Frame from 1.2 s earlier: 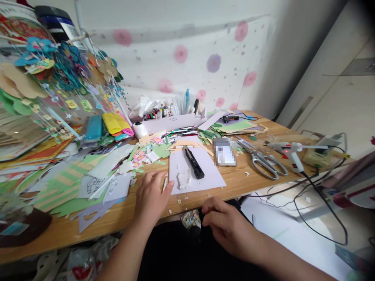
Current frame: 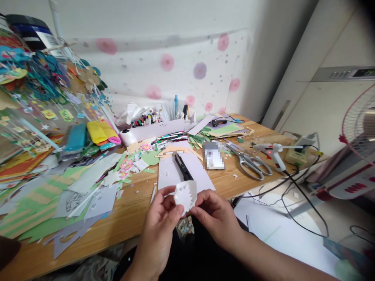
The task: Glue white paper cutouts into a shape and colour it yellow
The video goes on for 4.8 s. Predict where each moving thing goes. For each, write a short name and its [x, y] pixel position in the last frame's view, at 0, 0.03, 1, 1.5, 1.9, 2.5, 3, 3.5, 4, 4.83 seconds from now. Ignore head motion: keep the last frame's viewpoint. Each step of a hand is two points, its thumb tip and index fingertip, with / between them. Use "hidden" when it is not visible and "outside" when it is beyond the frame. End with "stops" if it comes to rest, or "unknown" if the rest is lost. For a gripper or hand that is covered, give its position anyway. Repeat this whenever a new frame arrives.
small white crumpled paper piece: [185, 197] [186, 196] [175, 199] [167, 200] [165, 201] [167, 203] [169, 204] [170, 206] [170, 206] [164, 201]
white hot glue gun: [274, 152] [274, 152] [291, 146] [221, 224] [215, 224] [214, 228] [216, 225] [215, 225] [216, 224] [222, 226]
left hand: [181, 201]/[177, 188] [181, 201]/[180, 189] [176, 209]/[181, 197] [171, 210]/[172, 193] [169, 212]/[171, 193] [170, 212]/[174, 200] [171, 212]/[176, 200] [172, 214]/[176, 200] [171, 215]/[175, 200] [165, 208]/[163, 194]
right hand: [191, 208]/[196, 208] [192, 208]/[197, 208] [271, 155]/[271, 158] [214, 227]/[210, 228] [217, 230]/[214, 230] [212, 226]/[213, 232] [210, 223]/[211, 229] [208, 223]/[210, 231] [212, 222]/[212, 230] [212, 233]/[212, 235]

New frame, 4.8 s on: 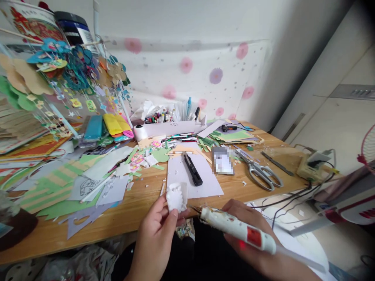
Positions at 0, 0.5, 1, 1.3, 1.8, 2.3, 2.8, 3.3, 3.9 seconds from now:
small white crumpled paper piece: [177, 197] [190, 200] [204, 204] [199, 208] [196, 211] [195, 208] [198, 211] [197, 213] [202, 216]
white hot glue gun: [237, 229] [284, 157] [281, 160] stops
right hand: [226, 235]/[226, 236] [278, 157]/[279, 155] [266, 181]/[260, 183] [214, 220]/[211, 221] [209, 221]/[203, 226] [206, 219]/[203, 225] [210, 219]/[206, 220] [206, 219]/[205, 219] [213, 217]/[213, 216]

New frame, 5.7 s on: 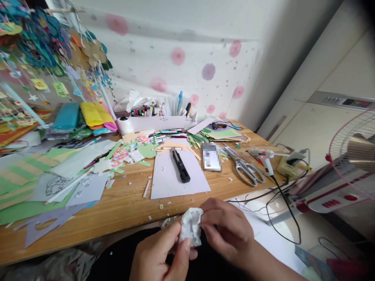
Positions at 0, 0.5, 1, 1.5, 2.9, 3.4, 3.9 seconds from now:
small white crumpled paper piece: [191, 226] [186, 223] [191, 229] [185, 223] [187, 218] [193, 199] hidden
right hand: [205, 223]/[198, 225] [203, 218]/[198, 216] [201, 218]/[199, 220] [202, 219]/[204, 223] [212, 220]/[210, 208] [254, 179]/[252, 173] [262, 161]/[268, 164]

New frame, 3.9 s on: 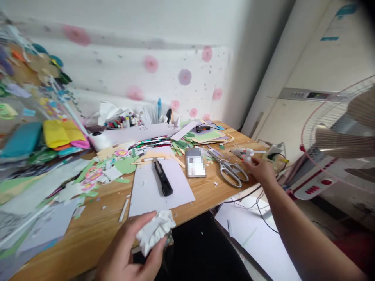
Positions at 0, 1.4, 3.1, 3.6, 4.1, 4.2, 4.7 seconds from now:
small white crumpled paper piece: hidden [123, 257] [127, 254] [143, 244] [157, 236] [156, 238] [147, 255]
white hot glue gun: [247, 155] [200, 263] [193, 268] [257, 153] [245, 153] [242, 160] [242, 160]
right hand: [243, 161]/[250, 162] [195, 263]/[195, 271] [187, 263]/[191, 275] [246, 156]/[246, 155] [248, 154]/[252, 154] [258, 161]/[259, 159] [161, 249]/[167, 220]

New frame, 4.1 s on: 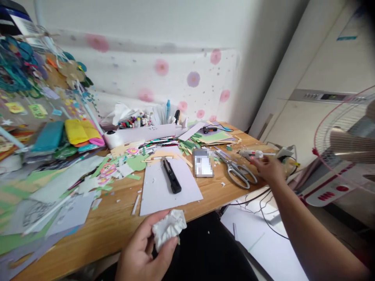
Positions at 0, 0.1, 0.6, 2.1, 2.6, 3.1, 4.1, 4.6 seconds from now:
small white crumpled paper piece: [169, 228] [168, 230] [162, 244] [156, 254] [157, 265] [155, 265] [150, 266] [151, 266]
left hand: [175, 231]/[167, 216] [171, 233]/[166, 215] [160, 246]/[159, 228] [164, 260]/[157, 236] [162, 275]/[161, 243] [161, 277]/[160, 244] [165, 276]/[154, 243] [160, 275]/[159, 242]
right hand: [257, 157]/[261, 157] [268, 163]/[268, 162] [174, 240]/[180, 213] [177, 240]/[173, 236] [172, 254]/[167, 268] [171, 253]/[168, 257] [166, 265]/[158, 277] [171, 251]/[161, 269]

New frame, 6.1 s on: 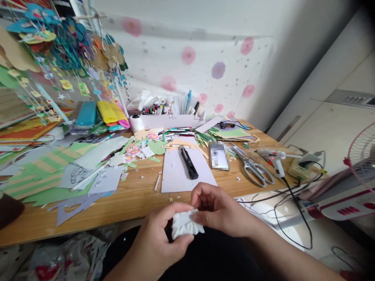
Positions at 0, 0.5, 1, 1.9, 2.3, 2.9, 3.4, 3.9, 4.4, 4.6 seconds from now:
small white crumpled paper piece: [187, 223] [195, 213] [192, 220] [189, 218] [184, 214] [188, 219] [184, 215] [182, 217] stops
left hand: [186, 235]/[195, 211] [186, 225]/[197, 207] [199, 234]/[194, 205] [179, 207]/[200, 223] [184, 215]/[185, 230] [184, 214]/[185, 232] [181, 213]/[182, 229] [184, 217]/[182, 244] [181, 215]/[182, 233] [181, 214]/[182, 230]
right hand: [192, 226]/[195, 208] [192, 222]/[191, 199] [221, 190]/[220, 199] [192, 198]/[193, 199] [204, 190]/[198, 197] [200, 194]/[199, 209] [202, 210]/[196, 202] [192, 211]/[189, 213] [206, 197]/[191, 194] [197, 200]/[192, 210]

